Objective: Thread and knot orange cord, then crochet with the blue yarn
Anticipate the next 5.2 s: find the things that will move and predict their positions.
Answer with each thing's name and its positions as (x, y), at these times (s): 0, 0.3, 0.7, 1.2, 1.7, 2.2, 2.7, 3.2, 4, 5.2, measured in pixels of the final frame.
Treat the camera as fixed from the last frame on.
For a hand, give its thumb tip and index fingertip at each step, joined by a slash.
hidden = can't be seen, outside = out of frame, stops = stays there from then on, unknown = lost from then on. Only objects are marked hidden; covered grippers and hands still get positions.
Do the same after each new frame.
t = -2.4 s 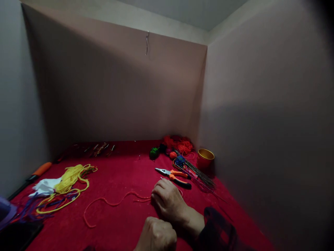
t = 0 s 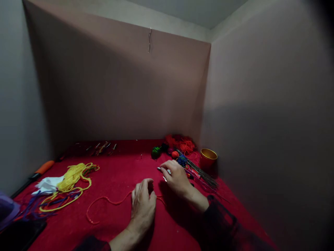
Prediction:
small orange yarn ball: (175, 154) (175, 154) (175, 154) (175, 154) (175, 154) (175, 154) (175, 154) (175, 154) (173, 154) (160, 187)
left hand: (151, 192)/(154, 183) (151, 194)/(155, 185) (151, 194)/(156, 187) (152, 194)/(158, 190) (153, 194)/(159, 192) (153, 193)/(160, 193) (153, 195)/(160, 194) (153, 195)/(160, 194) (154, 194)/(160, 195) (161, 192)/(165, 179)
right hand: (162, 169)/(161, 171) (159, 156)/(152, 148) (173, 142)/(170, 143) (162, 149)/(162, 145) (171, 147)/(167, 142) (186, 157)/(182, 158) (186, 164)/(179, 158) (189, 159)/(183, 158) (171, 155)/(172, 154) (162, 183)/(160, 181)

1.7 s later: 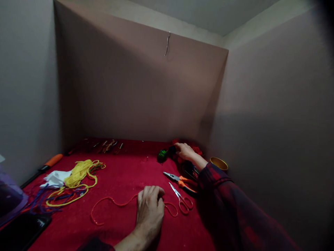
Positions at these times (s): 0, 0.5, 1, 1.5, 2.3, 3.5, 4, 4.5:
small orange yarn ball: (182, 159) (182, 159) (182, 159) (182, 159) (180, 158) (169, 193) (162, 188) (154, 185)
left hand: (159, 199)/(165, 198) (160, 198)/(166, 199) (160, 200)/(166, 201) (160, 200)/(166, 201) (160, 200)/(166, 201) (169, 199)/(174, 185) (163, 188)/(162, 179) (157, 183)/(156, 178)
right hand: (178, 151)/(175, 145) (195, 164)/(190, 164) (193, 170)/(186, 163) (197, 165)/(191, 164) (178, 160)/(179, 159) (170, 189)/(168, 187) (174, 189)/(172, 189) (213, 168)/(201, 170)

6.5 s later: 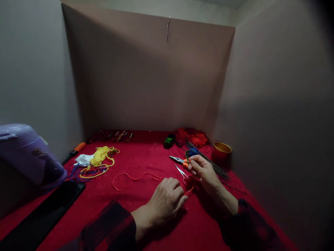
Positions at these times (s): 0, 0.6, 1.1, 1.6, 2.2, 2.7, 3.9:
left hand: (186, 197)/(182, 197) (154, 166)/(155, 168) (153, 173)/(155, 176) (151, 177)/(154, 178) (161, 178)/(163, 180) (159, 176)/(161, 176) (129, 133)/(130, 133)
right hand: (190, 159)/(190, 160) (179, 170)/(177, 172) (177, 170)/(177, 174) (176, 171)/(175, 174) (164, 170)/(163, 174) (163, 176)/(162, 181) (167, 172)/(166, 177)

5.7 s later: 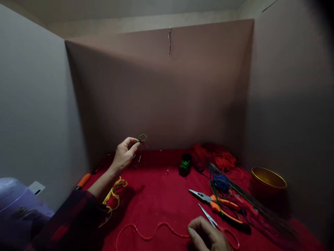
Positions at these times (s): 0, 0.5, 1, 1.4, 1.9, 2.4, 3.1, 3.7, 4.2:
green beaded keychain with green ring: (140, 142) (148, 148) (151, 156) (153, 163) (154, 165) (158, 175) (171, 176) (174, 179) (175, 183)
left hand: (141, 143)/(139, 143) (148, 152)/(144, 151) (153, 158)/(146, 158) (152, 162)/(152, 162) (154, 163)/(155, 165) (162, 168)/(159, 174) (172, 180)/(166, 178) (176, 186)/(169, 182) (175, 186)/(171, 183)

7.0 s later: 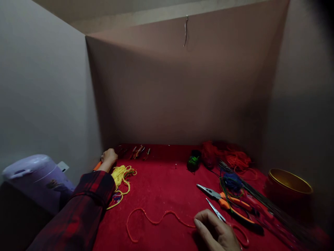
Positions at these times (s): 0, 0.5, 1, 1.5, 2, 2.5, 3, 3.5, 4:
dark beaded keychain with orange tassel: hidden hidden hidden (151, 133) (165, 141) (175, 147) (181, 156) (191, 164) (189, 168)
left hand: (121, 155)/(117, 154) (120, 151)/(117, 152) (122, 144)/(121, 145) (151, 134)/(151, 131) (164, 145)/(167, 138) (175, 153)/(175, 145) (187, 159)/(180, 156) (196, 164)/(195, 159) (195, 163)/(188, 163)

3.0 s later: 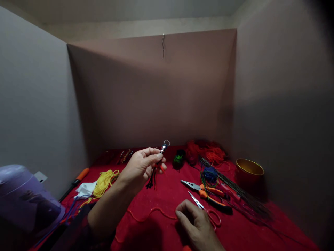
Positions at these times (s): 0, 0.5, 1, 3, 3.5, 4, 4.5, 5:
dark beaded keychain with orange tassel: (161, 153) (168, 159) (167, 163) (103, 161) hidden hidden hidden hidden
left hand: (165, 156)/(161, 154) (172, 159)/(172, 155) (172, 158)/(167, 159) (107, 147)/(105, 148) (105, 154)/(102, 155) (108, 155)/(105, 155) (151, 160)/(152, 157) (174, 206)/(173, 196)

